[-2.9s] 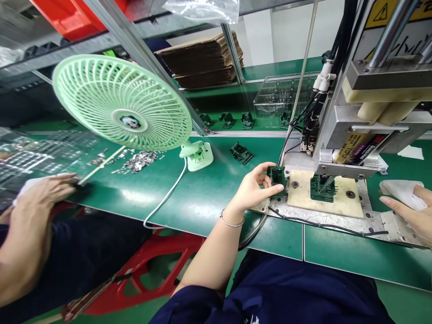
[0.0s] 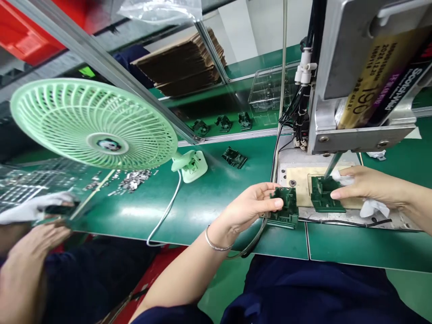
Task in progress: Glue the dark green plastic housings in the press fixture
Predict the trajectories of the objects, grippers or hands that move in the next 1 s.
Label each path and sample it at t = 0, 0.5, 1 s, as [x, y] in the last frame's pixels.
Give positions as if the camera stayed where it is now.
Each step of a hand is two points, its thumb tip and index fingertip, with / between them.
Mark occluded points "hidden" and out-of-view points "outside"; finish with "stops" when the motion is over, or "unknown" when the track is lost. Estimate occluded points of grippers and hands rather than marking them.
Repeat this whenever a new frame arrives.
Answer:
dark green plastic housing: [283, 206] [322, 189] [322, 181]
left hand: [285, 203]/[283, 191] [335, 198]/[319, 176] [302, 206]/[290, 168]

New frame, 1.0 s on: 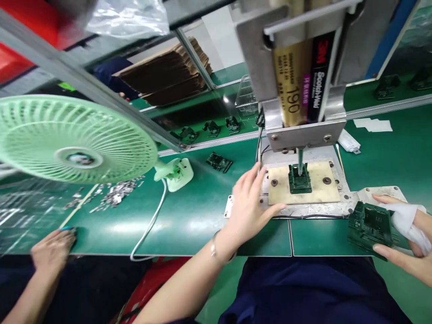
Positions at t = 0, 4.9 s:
white wiping cloth: [409, 223] [364, 163]
left hand: [283, 204]/[267, 169] [249, 183]/[242, 169]
right hand: [377, 240]/[380, 200] [349, 167]/[357, 163]

